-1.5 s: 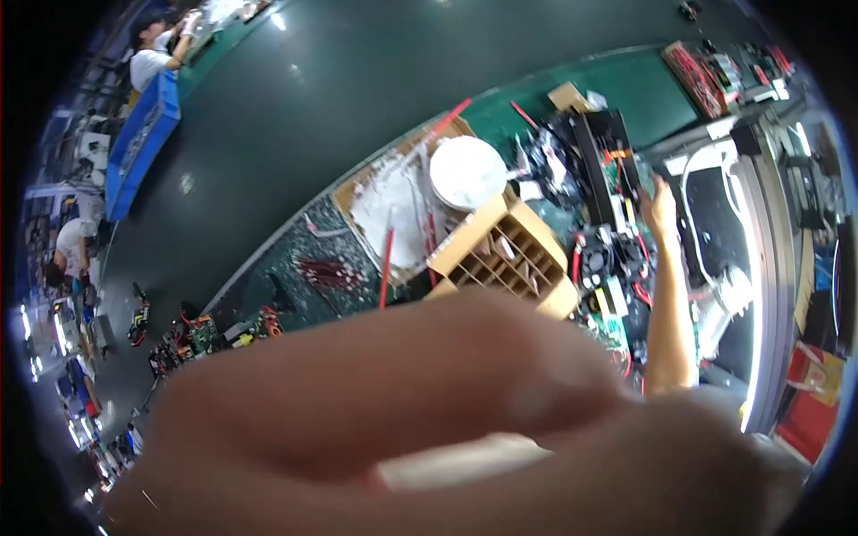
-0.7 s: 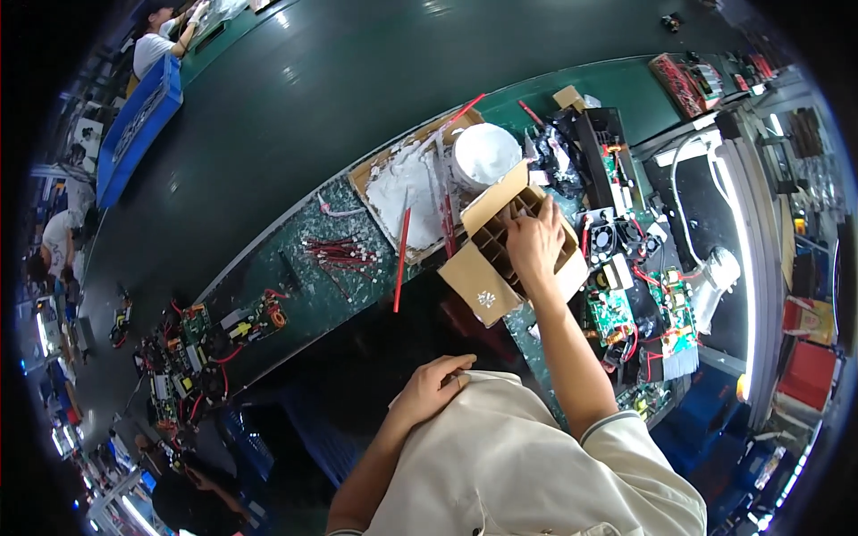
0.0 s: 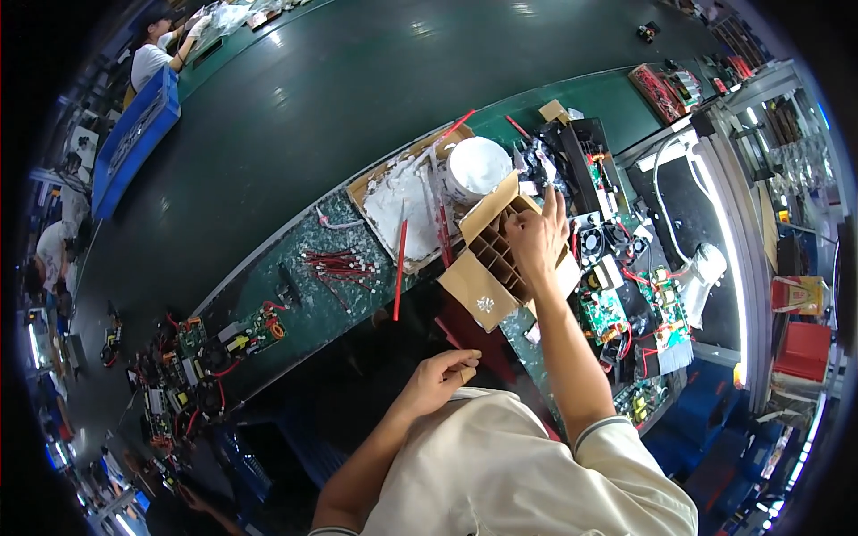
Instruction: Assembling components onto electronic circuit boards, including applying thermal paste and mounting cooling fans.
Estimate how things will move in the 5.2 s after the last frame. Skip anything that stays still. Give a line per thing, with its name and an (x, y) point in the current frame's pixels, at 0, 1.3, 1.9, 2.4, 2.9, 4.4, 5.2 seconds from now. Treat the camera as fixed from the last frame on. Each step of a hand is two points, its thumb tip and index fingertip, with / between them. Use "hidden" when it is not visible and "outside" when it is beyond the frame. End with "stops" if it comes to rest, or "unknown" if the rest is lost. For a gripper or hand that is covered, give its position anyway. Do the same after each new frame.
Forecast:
full white and pink glue tube: hidden (491, 334) (453, 321) (459, 301) stops
left hand: (472, 369)/(477, 349) (501, 346)/(505, 318) (444, 334)/(458, 304) (470, 313)/(467, 283) (475, 315)/(475, 285) (467, 303)/(476, 274) (473, 305)/(470, 279)
right hand: (513, 218)/(518, 219) (512, 339)/(515, 315) (478, 317)/(475, 310) (509, 244)/(512, 229) (499, 260)/(501, 252) (484, 287)/(483, 288) (507, 247)/(510, 247)

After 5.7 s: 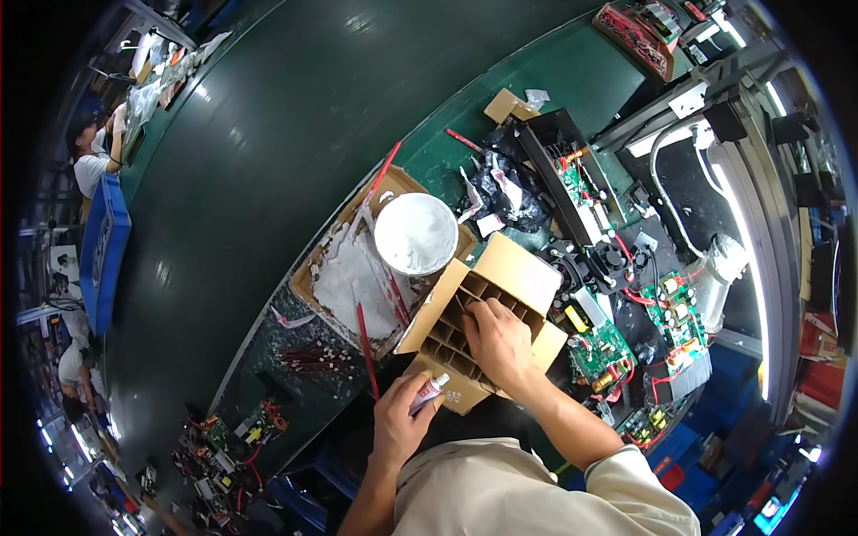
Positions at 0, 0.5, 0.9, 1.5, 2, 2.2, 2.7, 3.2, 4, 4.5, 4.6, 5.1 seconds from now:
full white and pink glue tube: (426, 393) (433, 413) (451, 421) (434, 424) (426, 412) (434, 410) (437, 417) (444, 443) (453, 449) (450, 449) (448, 448) (426, 444)
left hand: (436, 398)/(427, 374) (443, 420)/(434, 395) (454, 426)/(451, 401) (444, 428)/(435, 406) (432, 419)/(427, 393) (436, 417)/(431, 391) (436, 421)/(436, 396) (439, 433)/(446, 408) (449, 440)/(451, 414) (446, 439)/(448, 414) (445, 439)/(446, 413) (434, 432)/(429, 408)
right hand: (468, 319)/(473, 315) (475, 412)/(481, 404) (476, 421)/(475, 407) (460, 414)/(463, 398) (451, 405)/(457, 389) (456, 408)/(462, 391) (456, 417)/(456, 402) (456, 419)/(455, 416) (464, 434)/(461, 425) (457, 431)/(453, 423) (454, 429)/(450, 422) (443, 415)/(438, 408)

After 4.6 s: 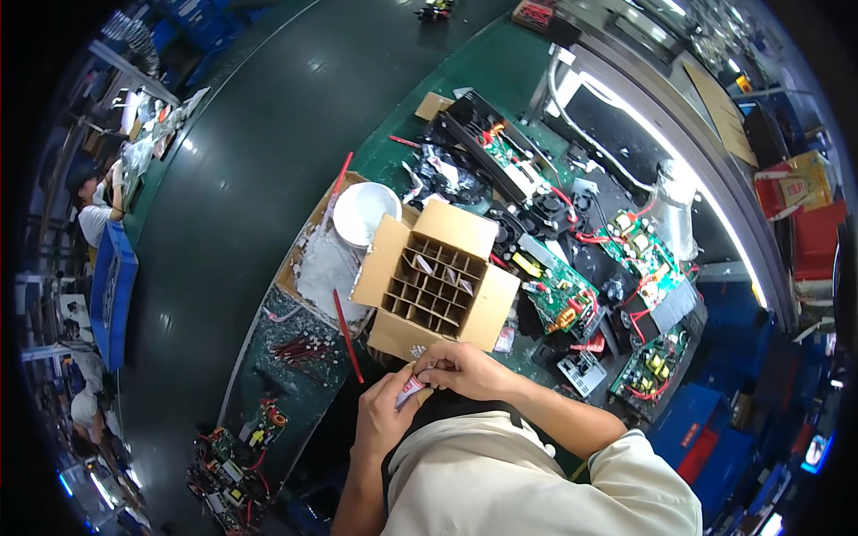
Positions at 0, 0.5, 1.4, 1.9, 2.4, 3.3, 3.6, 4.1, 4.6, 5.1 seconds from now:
full white and pink glue tube: (410, 389) (397, 378) (344, 389) (326, 435) (267, 369) (261, 386) stops
flattened white and pink glue tube: (286, 316) (286, 316) (286, 316) (286, 316) (288, 317) (242, 363) (226, 386) (229, 371) (230, 373) (241, 370)
white glue nozzle: (267, 312) (267, 312) (267, 312) (267, 312) (277, 310) (229, 352) (208, 364) (215, 362) (216, 363) (229, 361)
left hand: (416, 392)/(412, 364) (402, 382)/(392, 355) (355, 383)/(338, 363) (330, 431)/(314, 427) (269, 372)/(258, 361) (238, 355)/(244, 348) (219, 366)/(228, 357) (227, 360)/(232, 355) (225, 363)/(229, 359) (232, 360)/(240, 351)
right hand: (421, 378)/(417, 374) (409, 364)/(404, 359) (411, 164)/(401, 161) (395, 109)/(395, 102) (296, 323)/(299, 316) (247, 366)/(255, 365) (224, 371)/(232, 380) (233, 375)/(234, 367) (234, 375)/(237, 370) (243, 376)/(251, 375)

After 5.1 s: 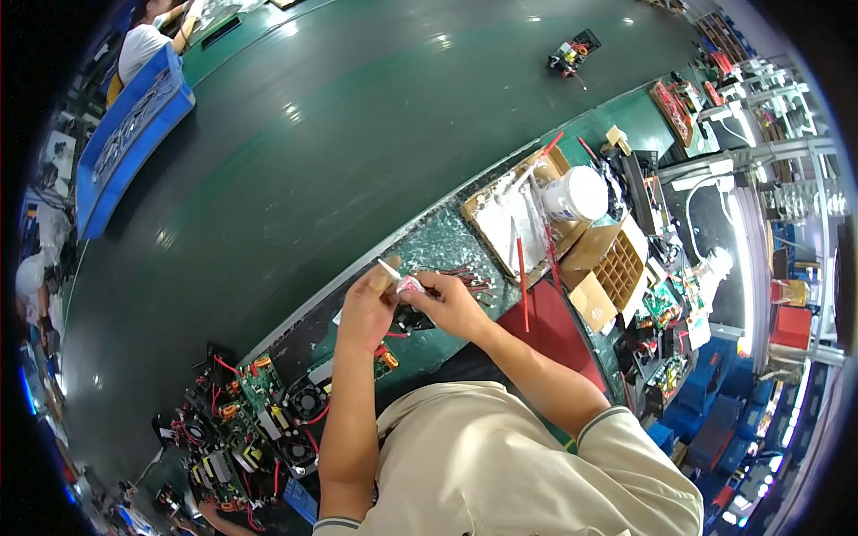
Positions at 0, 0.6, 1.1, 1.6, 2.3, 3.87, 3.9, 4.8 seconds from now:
flattened white and pink glue tube: (412, 287) (407, 290) (418, 290) (480, 251) (602, 179) hidden hidden hidden
white glue nozzle: (389, 269) (379, 275) (375, 257) (358, 279) (364, 299) (265, 335) stops
left hand: (382, 270)/(391, 262) (381, 278)/(385, 268) (373, 264)/(380, 256) (357, 284)/(353, 272) (365, 302)/(361, 296) (267, 338)/(268, 323) (267, 339)/(268, 323) (267, 338)/(257, 301)
right hand: (406, 295)/(408, 297) (410, 301)/(413, 293) (410, 295)/(417, 291) (472, 257)/(469, 254) (602, 179)/(602, 177) (307, 339)/(307, 309) (307, 340)/(308, 310) (331, 345)/(321, 323)

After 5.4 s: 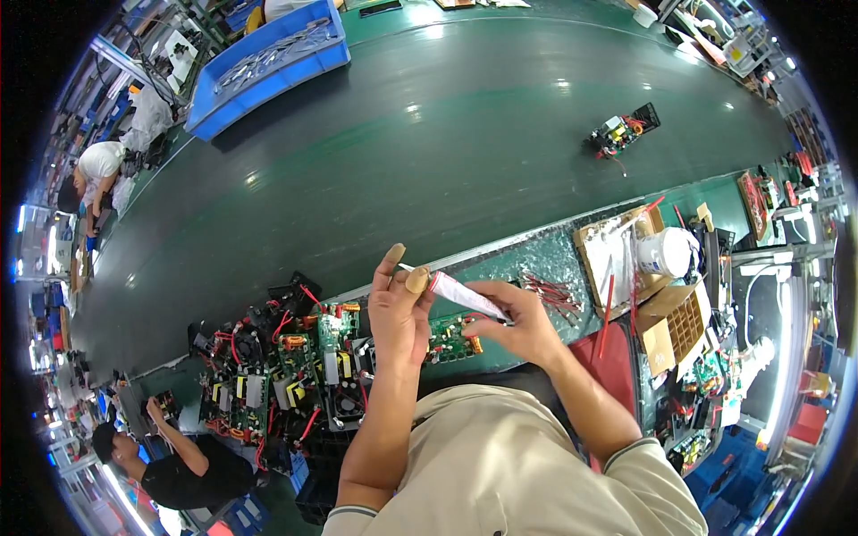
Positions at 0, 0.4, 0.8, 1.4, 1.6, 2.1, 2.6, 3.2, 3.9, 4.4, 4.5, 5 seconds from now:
full white and pink glue tube: (468, 297) (462, 301) (464, 299) (455, 296) (457, 297) (454, 298) (459, 303) (457, 302) (450, 296) (460, 305) (460, 305) (449, 297)
white glue nozzle: (409, 269) (430, 275) (427, 276) (421, 277) stops
left hand: (418, 273)/(398, 248) (434, 281)/(412, 252) (429, 282)/(426, 257) (435, 281)/(436, 280) (429, 282)/(433, 279) (428, 285)/(430, 283) (430, 285)/(434, 284) (428, 287)/(433, 279) (430, 281)/(430, 283) (430, 290)/(436, 289) (430, 289)/(436, 288) (431, 284)/(431, 282)
right hand: (473, 322)/(469, 279) (452, 310)/(448, 294) (448, 312)/(449, 283) (447, 309)/(455, 275) (445, 305)/(453, 278) (443, 312)/(451, 284) (444, 307)/(451, 283) (439, 312)/(444, 288) (449, 306)/(452, 273) (442, 313)/(443, 304) (441, 312)/(444, 302) (449, 306)/(452, 274)

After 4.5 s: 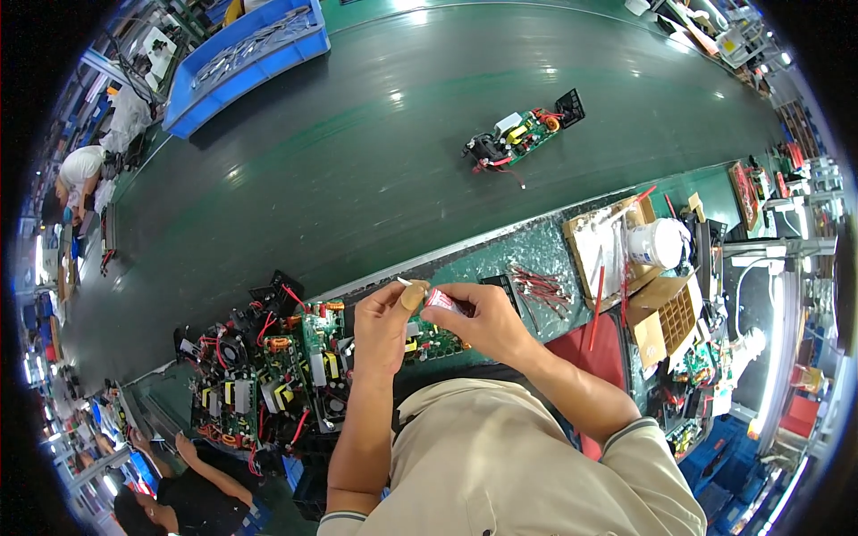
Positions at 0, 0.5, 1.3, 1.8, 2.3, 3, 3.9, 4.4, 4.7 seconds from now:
full white and pink glue tube: (446, 304) (435, 295) (435, 295) (444, 307) (437, 303) (487, 293) (539, 380) (637, 408) (647, 398)
white glue nozzle: (405, 283) (400, 280) (401, 280) (406, 287) (404, 285) (463, 274) (538, 359) (649, 392) (659, 384)
left hand: (414, 289)/(421, 287) (415, 284)/(416, 281) (413, 285)/(414, 281) (416, 294)/(422, 292) (415, 291)/(419, 287) (450, 312)/(439, 288) (518, 365)/(519, 354) (655, 366)/(655, 356) (654, 357)/(645, 349)
right hand: (427, 314)/(429, 302) (435, 306)/(437, 274) (435, 308)/(435, 273) (427, 316)/(432, 304) (431, 312)/(438, 278) (476, 307)/(476, 281) (531, 386)/(533, 368) (637, 405)/(644, 399) (647, 395)/(655, 393)

